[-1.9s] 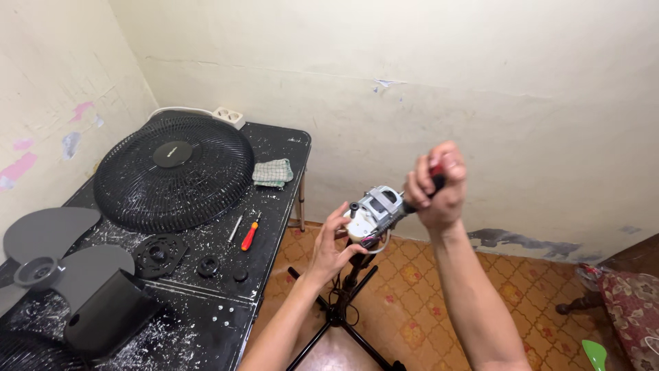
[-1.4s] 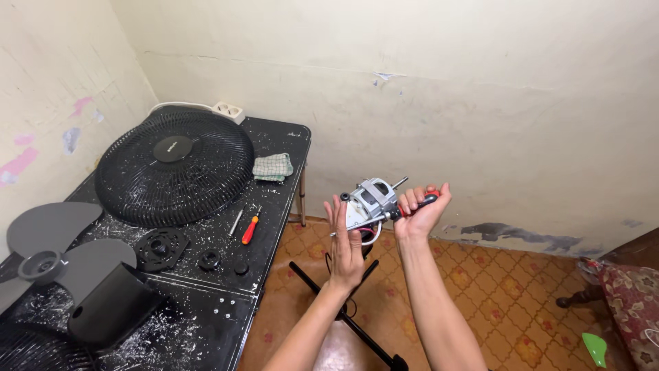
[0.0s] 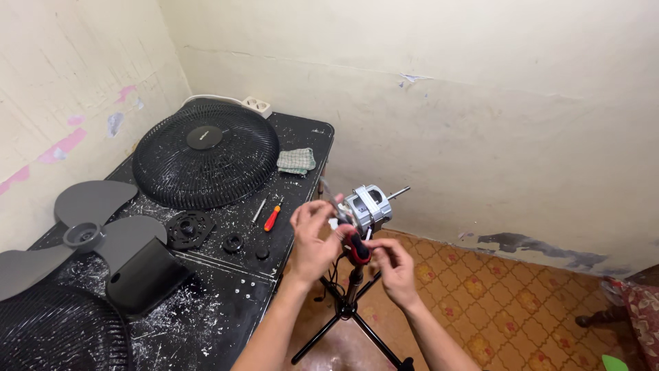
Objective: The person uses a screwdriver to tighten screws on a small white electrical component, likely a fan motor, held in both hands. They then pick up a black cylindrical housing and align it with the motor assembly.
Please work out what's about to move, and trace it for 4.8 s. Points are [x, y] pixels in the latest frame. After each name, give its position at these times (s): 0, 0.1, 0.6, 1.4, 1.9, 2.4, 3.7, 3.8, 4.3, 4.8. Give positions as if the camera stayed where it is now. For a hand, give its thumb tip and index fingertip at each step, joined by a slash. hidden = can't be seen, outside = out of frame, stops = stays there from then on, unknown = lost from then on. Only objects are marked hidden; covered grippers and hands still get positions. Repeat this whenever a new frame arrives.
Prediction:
large red and black screwdriver: [348, 229] [330, 216] [288, 213] stops
fan motor on black pedestal stand: [366, 209] [366, 209] [357, 211] [400, 194] [417, 199] [420, 194] [419, 201] [419, 202] [417, 210] [421, 196]
left hand: [353, 230]/[339, 199] [333, 215]/[323, 185] [300, 207]/[292, 198] [314, 197]/[307, 187] [418, 244]/[406, 173] [420, 245]/[410, 180] [428, 248]/[412, 187] [428, 249]/[412, 188] [406, 252]/[390, 190] [410, 229]/[401, 200]
right hand: [378, 254]/[374, 248] [395, 242]/[392, 247] [346, 249]/[378, 223] [373, 237]/[391, 208] [397, 249]/[399, 224] [422, 238]/[435, 213] [428, 242]/[437, 222] [428, 243]/[437, 223] [403, 254]/[424, 223] [398, 245]/[401, 225]

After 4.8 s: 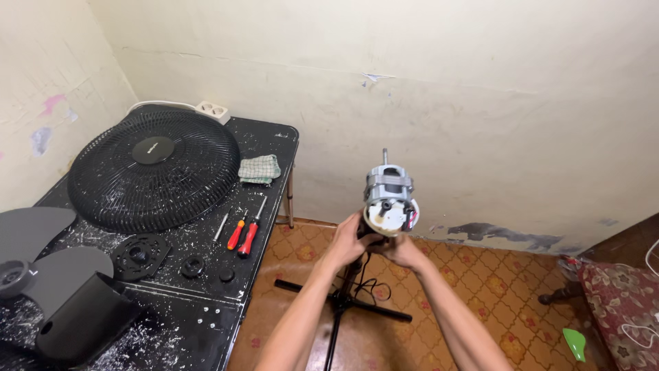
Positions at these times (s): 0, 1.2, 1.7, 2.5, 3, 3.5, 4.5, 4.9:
fan motor on black pedestal stand: [390, 201] [403, 199] stops
black cylindrical motor housing: [87, 317] [87, 317] [87, 317] [87, 317] [95, 312] [58, 297] [261, 217] [295, 218]
left hand: [380, 236]/[370, 205] [274, 256]/[270, 255] [271, 253]/[265, 256] [157, 306]/[138, 299] [109, 362]/[41, 308] [71, 338]/outside [225, 243]/[252, 221] [255, 238]/[285, 213]
right hand: [369, 250]/[371, 229] [380, 232]/[386, 222] [384, 236]/[387, 221] [345, 256]/[347, 244] [309, 268]/[306, 261] [319, 268]/[317, 260] [436, 241]/[445, 234] [374, 243]/[374, 225]

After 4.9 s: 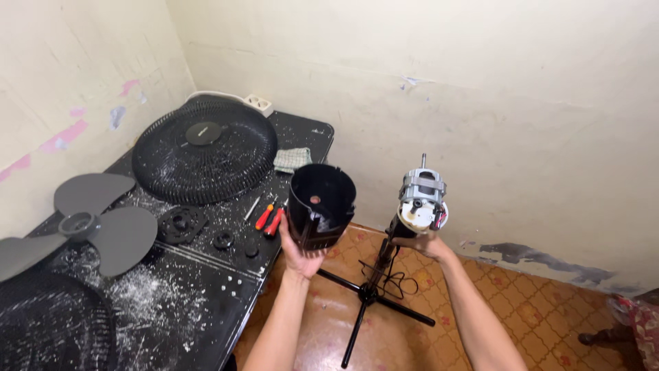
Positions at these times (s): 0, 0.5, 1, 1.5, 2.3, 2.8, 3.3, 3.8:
fan motor on black pedestal stand: [423, 201] [450, 193] [467, 203] [452, 207] [443, 211] [449, 207] [440, 207] [439, 208]
black cylindrical motor housing: [320, 206] [330, 204] [356, 214] [381, 222] [393, 205] stops
left hand: [282, 218]/[312, 200] [293, 210]/[320, 201] [330, 216]/[345, 208] [365, 240]/[365, 218] [380, 224]/[374, 186] [379, 220]/[378, 184] [381, 218]/[382, 183] [381, 218]/[384, 185]
right hand: [395, 243]/[397, 227] [413, 221]/[439, 216] [432, 222]/[467, 229] [423, 237]/[441, 223] [413, 246]/[418, 250] [495, 225]/[504, 217] [452, 196]/[436, 175] [439, 182]/[434, 176]

